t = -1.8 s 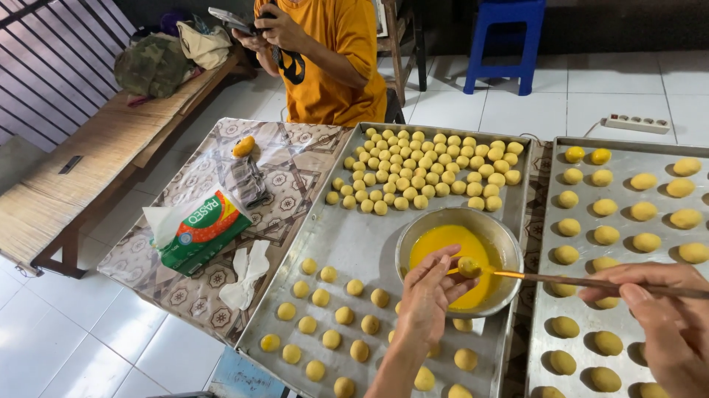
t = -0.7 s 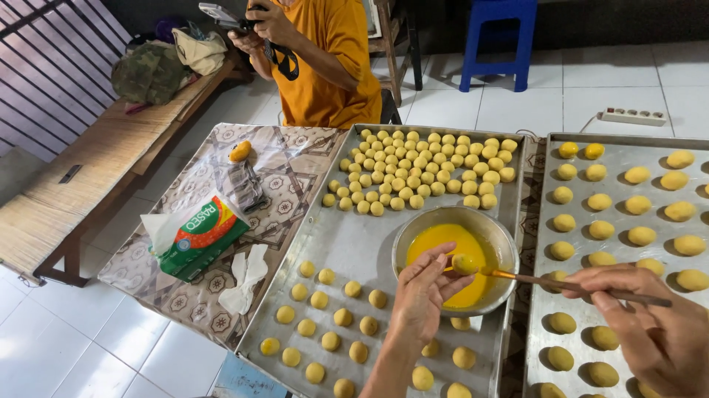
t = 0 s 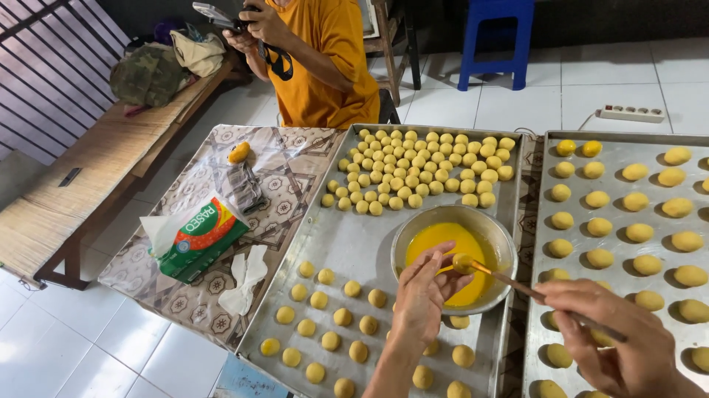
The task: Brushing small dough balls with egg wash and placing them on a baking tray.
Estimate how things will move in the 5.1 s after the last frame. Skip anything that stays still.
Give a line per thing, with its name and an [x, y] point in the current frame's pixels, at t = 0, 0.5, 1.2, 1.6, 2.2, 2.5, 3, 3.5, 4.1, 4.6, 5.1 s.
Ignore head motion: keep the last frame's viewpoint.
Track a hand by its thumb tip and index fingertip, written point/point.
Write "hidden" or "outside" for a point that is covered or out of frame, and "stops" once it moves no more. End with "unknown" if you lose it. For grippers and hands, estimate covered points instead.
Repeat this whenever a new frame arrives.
wooden-handled pastry brush: [543, 298] [548, 312] [553, 312] [567, 295] [551, 271] [528, 276] [534, 276] [520, 259] [548, 245] [558, 242] [544, 258]
small yellow dough ball: [463, 263] [465, 265] [466, 263] [465, 265] [462, 268] [464, 269] [481, 273] [462, 272] [452, 270] stops
left hand: [438, 254]/[454, 247] [440, 254]/[456, 249] [440, 252]/[457, 247] [437, 253]/[453, 248] [433, 255]/[448, 251] [436, 260]/[451, 252] [449, 264]/[463, 254] [430, 260]/[450, 252] [419, 259]/[438, 251] stops
right hand: [558, 318]/[547, 298] [561, 332]/[550, 322] [571, 332]/[564, 319] [589, 309]/[577, 293] [570, 282]/[557, 272] [540, 289]/[529, 276] [551, 292]/[541, 283] [526, 277]/[516, 258] [564, 249]/[558, 241] [584, 241]/[573, 239] [554, 267]/[549, 262]

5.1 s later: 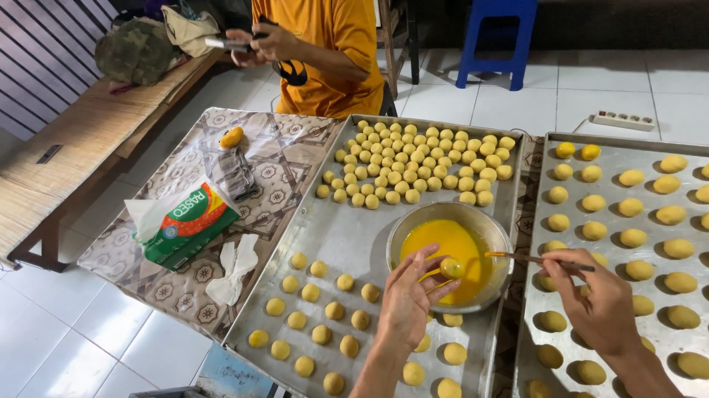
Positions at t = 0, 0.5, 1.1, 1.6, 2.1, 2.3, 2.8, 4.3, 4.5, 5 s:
wooden-handled pastry brush: [539, 260] [565, 259] [580, 264] [577, 273] [581, 286] [594, 278] [574, 264] [573, 280] [591, 279] [573, 317]
small yellow dough ball: [452, 268] [459, 265] [463, 264] [464, 263] [466, 263] [469, 263] [465, 261] [468, 254] stops
left hand: [420, 255]/[437, 248] [427, 250]/[445, 245] [432, 250]/[448, 245] [432, 248]/[450, 243] [433, 249]/[453, 243] [436, 248]/[457, 244] [432, 247]/[453, 242] [431, 242]/[454, 236] stops
right hand: [549, 268]/[544, 263] [605, 268]/[586, 262] [623, 268]/[605, 263] [620, 275]/[596, 272] [619, 293]/[593, 290] [636, 290]/[609, 280] [616, 270]/[600, 263] [622, 289]/[601, 281] [635, 293]/[617, 283] [591, 335]/[578, 317]

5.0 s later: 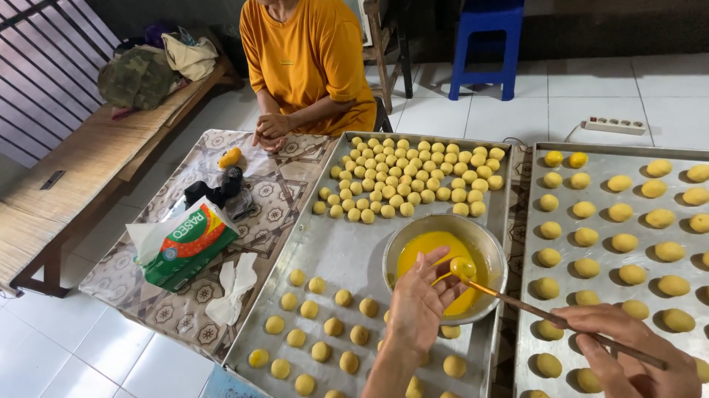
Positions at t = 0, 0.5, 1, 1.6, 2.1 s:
wooden-handled pastry brush: [563, 323] [578, 295] [567, 271] [522, 277] [517, 275]
right hand: [581, 340]/[568, 323] [614, 307]/[598, 296] [600, 275]/[587, 275] [545, 281]/[542, 271] [521, 285]/[530, 250]

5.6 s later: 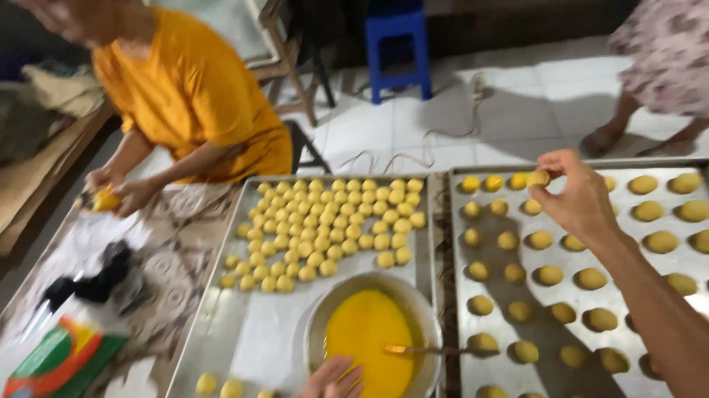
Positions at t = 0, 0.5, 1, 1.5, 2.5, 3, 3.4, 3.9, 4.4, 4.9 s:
wooden-handled pastry brush: [441, 350] [441, 350] [437, 347] [414, 370] [472, 354] [480, 333] [479, 332] [480, 333] [472, 344] [483, 341]
small yellow dough ball: [538, 179] outside outside outside outside outside outside outside outside outside
left hand: [337, 394]/[344, 361] outside/[378, 390] outside outside outside outside/[357, 380] outside/[355, 380] [359, 397]/[356, 363] [378, 379]/[376, 354] [374, 385]/[371, 354]
right hand: [532, 195]/[538, 168] outside [471, 350]/[459, 332] [419, 384]/[414, 381] [492, 361]/[481, 345] [516, 331]/[500, 334] [517, 330]/[500, 335] [517, 331]/[502, 335] [513, 339]/[493, 340] [523, 335]/[504, 338]

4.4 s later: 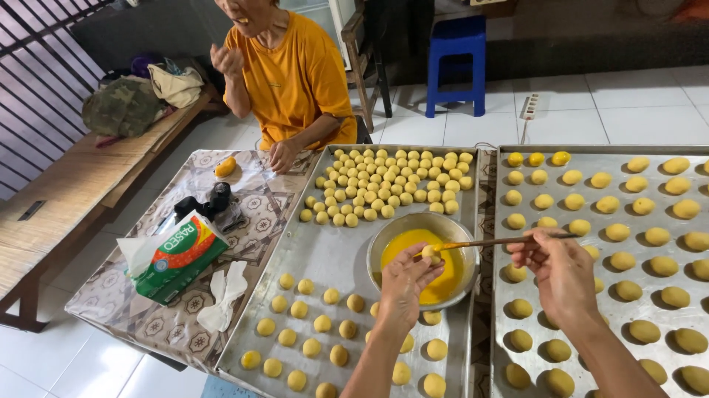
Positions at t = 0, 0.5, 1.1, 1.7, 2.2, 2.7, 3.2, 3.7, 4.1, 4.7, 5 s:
wooden-handled pastry brush: [504, 241] [513, 241] [518, 243] [515, 240] [512, 238] [526, 240] [516, 243] [531, 245] [534, 263] [524, 289] [532, 286]
small yellow dough ball: [431, 253] [430, 252] [432, 257] [437, 261] [439, 262] [439, 263] [443, 268] [444, 267] [442, 259] [441, 253] [433, 253]
left hand: [430, 256]/[428, 245] [427, 256]/[425, 244] [427, 261]/[428, 246] [427, 262]/[431, 252] [429, 262]/[438, 255] [429, 260]/[433, 254] [433, 264]/[438, 259] [437, 265]/[441, 256] [438, 264]/[436, 252] [433, 262]/[426, 252] [425, 262]/[422, 250]
right hand: [537, 233]/[521, 235] [545, 234]/[530, 236] [551, 236]/[535, 238] [545, 230]/[529, 235] [548, 228]/[532, 231] [563, 230]/[547, 233] [551, 229]/[537, 236] [565, 238]/[551, 238] [573, 277]/[555, 270] [543, 307]/[531, 298] [543, 307]/[530, 297]

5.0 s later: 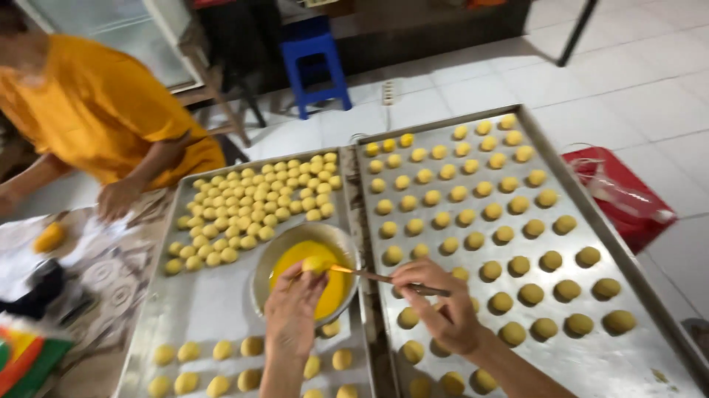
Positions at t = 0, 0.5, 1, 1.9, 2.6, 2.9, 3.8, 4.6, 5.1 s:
wooden-handled pastry brush: [388, 279] [394, 278] [392, 282] [391, 282] [353, 277] [354, 276] [318, 293] [312, 288] [308, 285]
small yellow dough ball: [315, 264] [322, 262] [312, 264] [311, 265] [290, 278] [284, 288] [237, 330] [292, 333] hidden
left hand: [309, 277]/[305, 265] [313, 273]/[310, 260] [306, 273]/[301, 264] [306, 274]/[298, 263] [286, 287]/[279, 275] [279, 299]/[272, 285] [230, 346]/[225, 330] [292, 342]/[281, 334] unknown
right hand: [407, 291]/[395, 285] [405, 291]/[396, 285] [403, 295]/[393, 288] [399, 299]/[389, 291] [368, 307]/[353, 292] [371, 304]/[351, 293] [302, 340]/[288, 330] [79, 368]/[80, 358] outside

